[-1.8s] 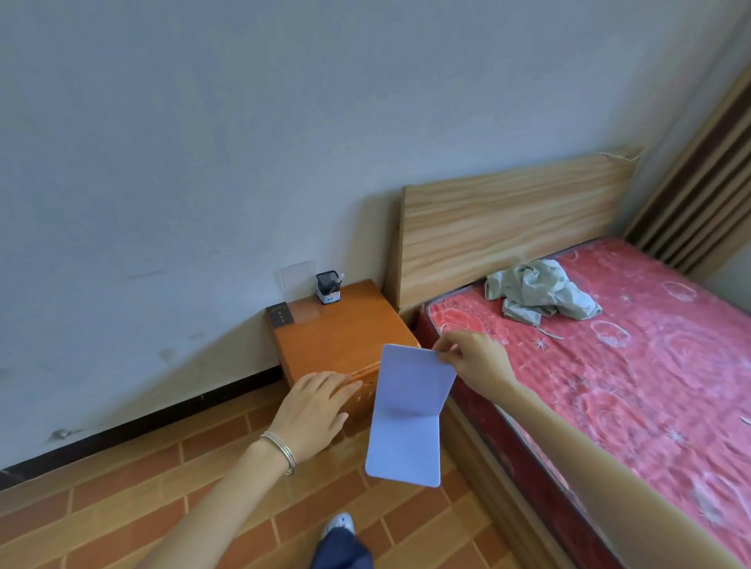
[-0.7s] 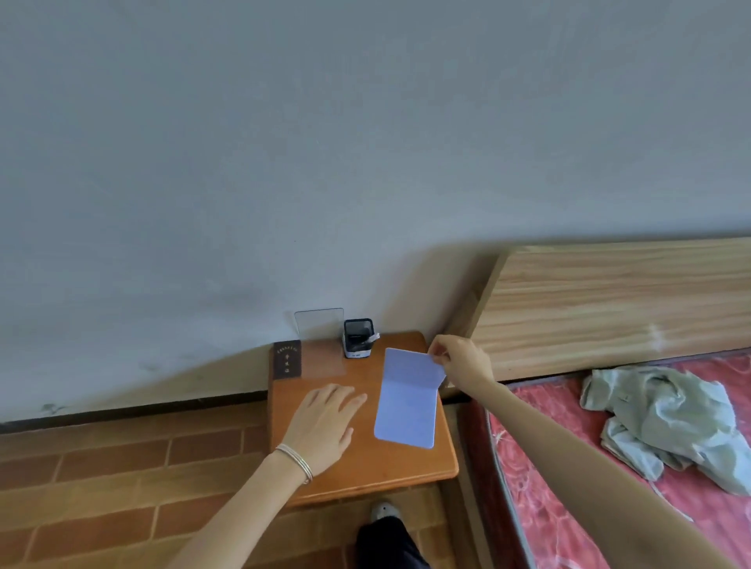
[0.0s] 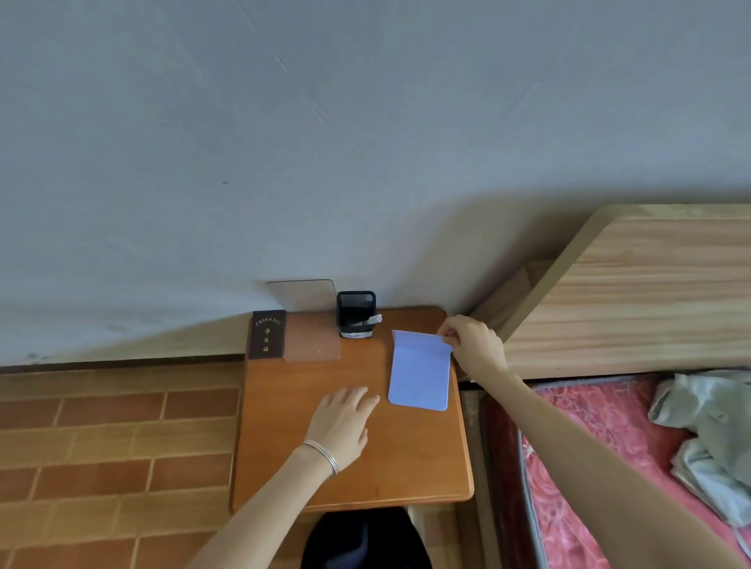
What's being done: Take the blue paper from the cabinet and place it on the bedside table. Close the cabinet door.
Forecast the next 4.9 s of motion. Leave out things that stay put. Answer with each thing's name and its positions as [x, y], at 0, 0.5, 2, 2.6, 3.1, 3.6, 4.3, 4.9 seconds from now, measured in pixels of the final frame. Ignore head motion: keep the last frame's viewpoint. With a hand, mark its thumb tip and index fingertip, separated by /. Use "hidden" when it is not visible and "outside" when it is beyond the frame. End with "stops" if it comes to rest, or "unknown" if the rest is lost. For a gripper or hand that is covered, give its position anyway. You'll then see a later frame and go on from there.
folded blue paper: [420, 367] [415, 371] [400, 313] [400, 328] [400, 328] [400, 328] hidden hidden
left hand: [368, 416]/[379, 382] [367, 431]/[371, 391] [362, 409]/[372, 372] [354, 361]/[338, 315] [13, 552]/[6, 441] unknown
right hand: [455, 336]/[443, 337] [428, 414]/[420, 391] [403, 368]/[398, 344] [450, 344]/[433, 297] [246, 390]/[173, 326] unknown

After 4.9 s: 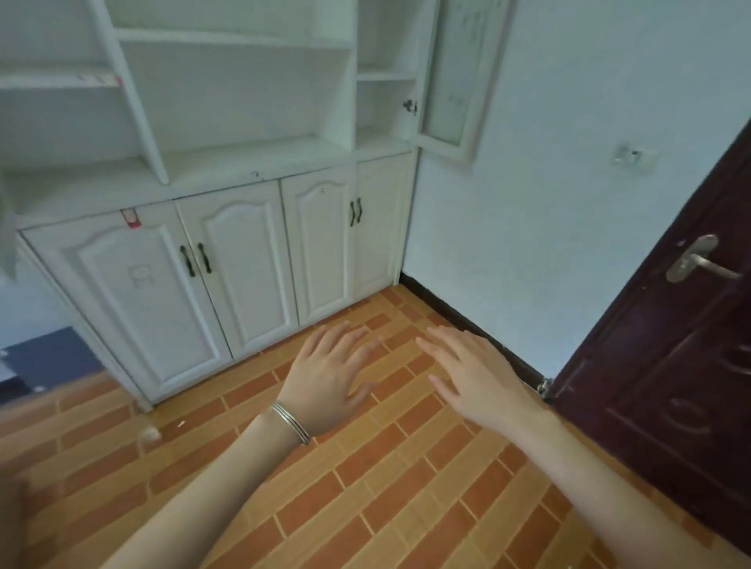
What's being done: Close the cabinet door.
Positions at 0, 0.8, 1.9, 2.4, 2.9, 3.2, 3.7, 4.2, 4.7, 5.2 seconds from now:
white glass cabinet door with a cluster of cartoon stickers: [459, 70] [459, 70] [459, 70] [459, 70] [459, 70] [467, 47] [457, 61] [428, 47] [403, 39] [396, 33]
left hand: [375, 382]/[374, 344] [428, 273]/[424, 257] [469, 163]/[466, 154] [457, 141]/[453, 133] [459, 124]/[456, 119] [450, 125]/[447, 117] [437, 127]/[429, 121] [398, 123]/[388, 117] [355, 110]/[352, 94] [338, 70]/[338, 45]
right hand: [429, 375]/[420, 336] [463, 285]/[458, 262] [503, 160]/[500, 144] [492, 137]/[490, 122] [488, 122]/[481, 107] [480, 118]/[473, 109] [462, 121]/[455, 114] [420, 113]/[411, 104] [386, 106]/[376, 98] [369, 104]/[361, 98]

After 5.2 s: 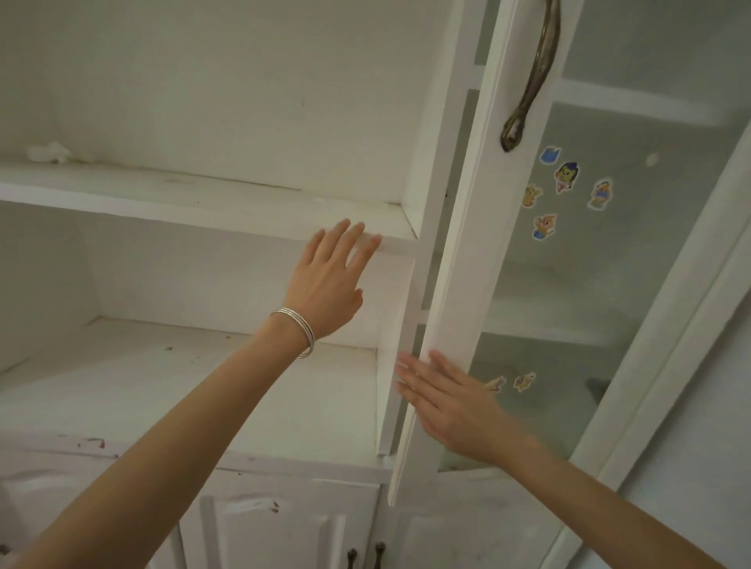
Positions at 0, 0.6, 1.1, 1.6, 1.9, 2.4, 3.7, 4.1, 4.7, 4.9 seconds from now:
white glass cabinet door with a cluster of cartoon stickers: [581, 241] [551, 236] [539, 242] [537, 242] [537, 245] [531, 237] [419, 424] hidden hidden hidden
left hand: [352, 295]/[368, 241] [351, 283]/[373, 228] [356, 279]/[373, 228] [370, 279]/[374, 230] [371, 280]/[374, 232] [369, 280]/[374, 231] [92, 528]/[88, 502] outside unknown
right hand: [419, 402]/[401, 376] [383, 372]/[381, 358] [381, 369]/[381, 354] [382, 367]/[385, 353] [383, 362]/[388, 352] [386, 349]/[393, 346] [203, 495]/[184, 468] outside unknown

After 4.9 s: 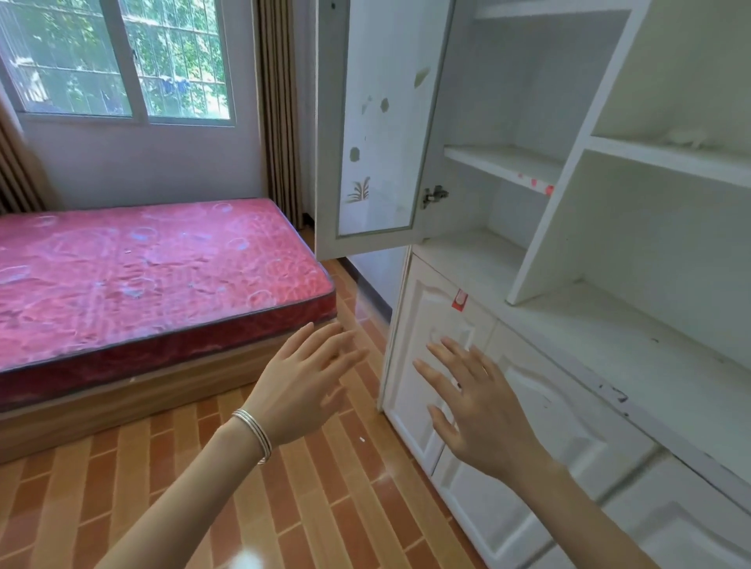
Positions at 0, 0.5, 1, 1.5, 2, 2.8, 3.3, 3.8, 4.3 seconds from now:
white glass cabinet door with scattered stickers and a black mark: [383, 117] [383, 117] [376, 107] [377, 117] [411, 124] [493, 125] [510, 119] [510, 125] [508, 125]
left hand: [342, 391]/[361, 350] [336, 247]/[344, 232] [302, 210]/[315, 188] [304, 207]/[322, 180] [340, 219]/[365, 190] [477, 222]/[506, 201] [549, 197]/[572, 189] [564, 192]/[581, 188] [563, 192]/[574, 190]
right hand: [431, 401]/[419, 357] [406, 273]/[398, 246] [372, 238]/[372, 221] [371, 234]/[372, 215] [416, 240]/[423, 225] [520, 276]/[526, 258] [559, 256]/[567, 243] [644, 187]/[668, 146] [646, 186]/[665, 147]

